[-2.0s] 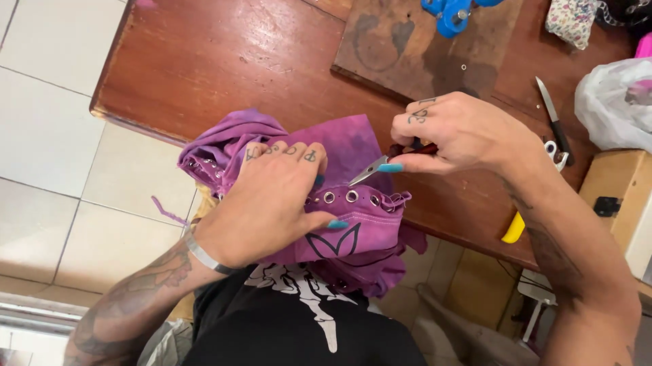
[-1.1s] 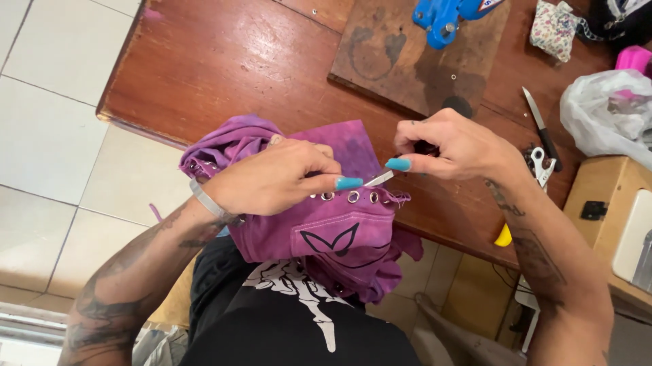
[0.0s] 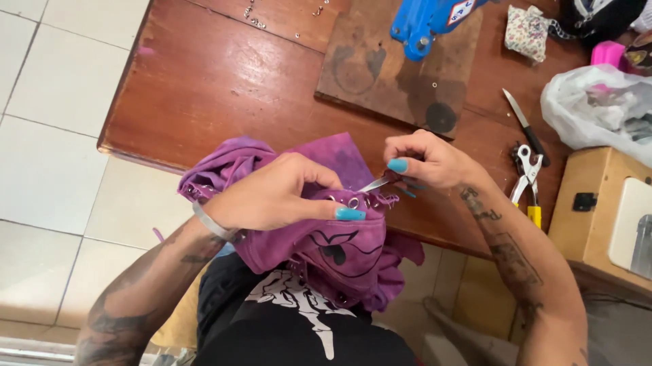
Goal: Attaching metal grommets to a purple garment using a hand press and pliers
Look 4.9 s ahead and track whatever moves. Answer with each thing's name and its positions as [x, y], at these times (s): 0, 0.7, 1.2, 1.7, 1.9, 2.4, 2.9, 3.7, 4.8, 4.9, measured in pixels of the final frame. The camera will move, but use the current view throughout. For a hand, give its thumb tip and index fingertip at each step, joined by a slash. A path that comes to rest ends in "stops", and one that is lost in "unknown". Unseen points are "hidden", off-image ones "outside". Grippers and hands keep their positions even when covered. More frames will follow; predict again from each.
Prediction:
purple garment with grommets: [311, 226] [315, 216] [305, 200] [293, 193] [285, 191] [275, 185] [278, 187] [280, 169] [293, 188] [312, 226]
red-handled needle-nose pliers: [391, 177] [350, 172] [382, 157] [459, 184] hidden hidden hidden [464, 174] stops
left hand: [348, 218]/[343, 217] [341, 208]/[337, 208] [337, 178]/[337, 179] [332, 155]/[338, 156] [327, 155]/[334, 156] [323, 158]/[326, 161] [321, 159]/[331, 161] [353, 208]/[343, 218] [381, 225]/[360, 233] [393, 205]/[363, 220]
right hand: [388, 170]/[395, 176] [348, 187]/[365, 176] [368, 166]/[378, 157] [448, 190]/[473, 195] [440, 135]/[453, 130] outside outside [383, 197]/[384, 204] [427, 195]/[394, 181] [428, 185]/[391, 167]

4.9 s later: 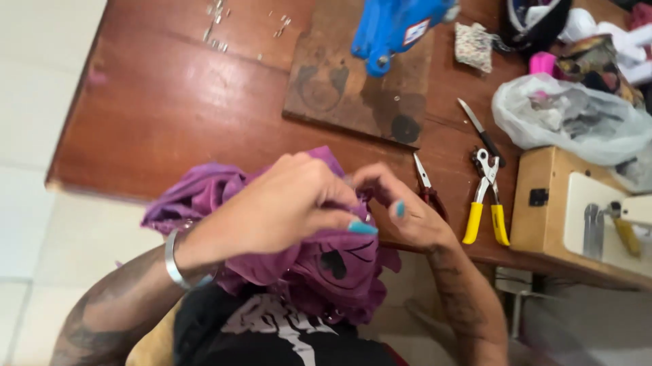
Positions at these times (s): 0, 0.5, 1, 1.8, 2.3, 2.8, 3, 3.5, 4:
purple garment with grommets: [285, 254] [327, 189] [327, 168] [321, 175] [323, 176] [323, 176] [327, 176] [330, 174] [323, 238]
metal lever of the blue hand press: outside outside outside outside outside [532, 12] outside stops
left hand: [363, 226]/[335, 243] [409, 100]/[404, 102] [373, 50]/[369, 57] [369, 55]/[365, 60] [368, 53]/[361, 58] [370, 48]/[364, 54] [373, 50]/[367, 56] [380, 56]/[376, 62] [365, 196]/[365, 196]
right hand: [394, 204]/[358, 186] [409, 97]/[400, 96] [404, 57]/[397, 66] outside outside [609, 10]/outside outside [402, 77]/[393, 78] [380, 193]/[384, 176]

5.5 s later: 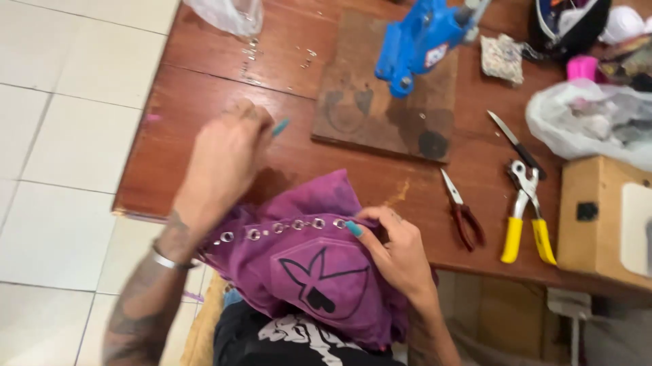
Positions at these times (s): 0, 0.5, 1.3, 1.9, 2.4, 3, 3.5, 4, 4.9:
left hand: [274, 134]/[270, 134] [416, 143]/[437, 113] [447, 140]/[448, 90] [427, 142]/[429, 114] [447, 114]/[432, 79] [370, 78]/[372, 48] [375, 84]/[380, 55] [368, 79]/[377, 52] [368, 76]/[378, 50]
right hand: [359, 223]/[360, 217] [486, 223]/[500, 218] [478, 250]/[483, 246] [474, 269]/[476, 267] [484, 266]/[486, 261] [427, 81]/[426, 70] [426, 79]/[423, 75] [427, 75]/[425, 66] [432, 72]/[439, 57]

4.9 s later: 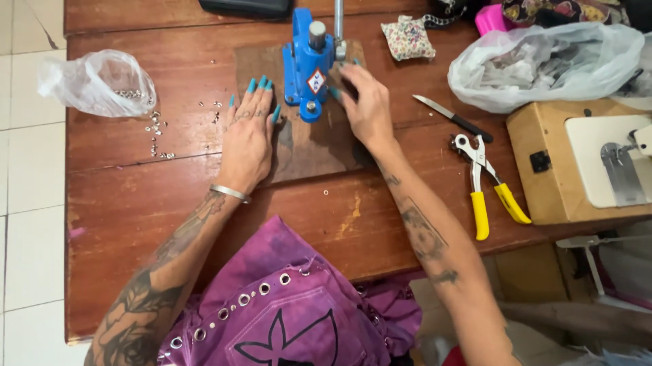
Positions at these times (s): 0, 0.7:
right hand: [338, 85]/[338, 68] [334, 76]/[344, 42]

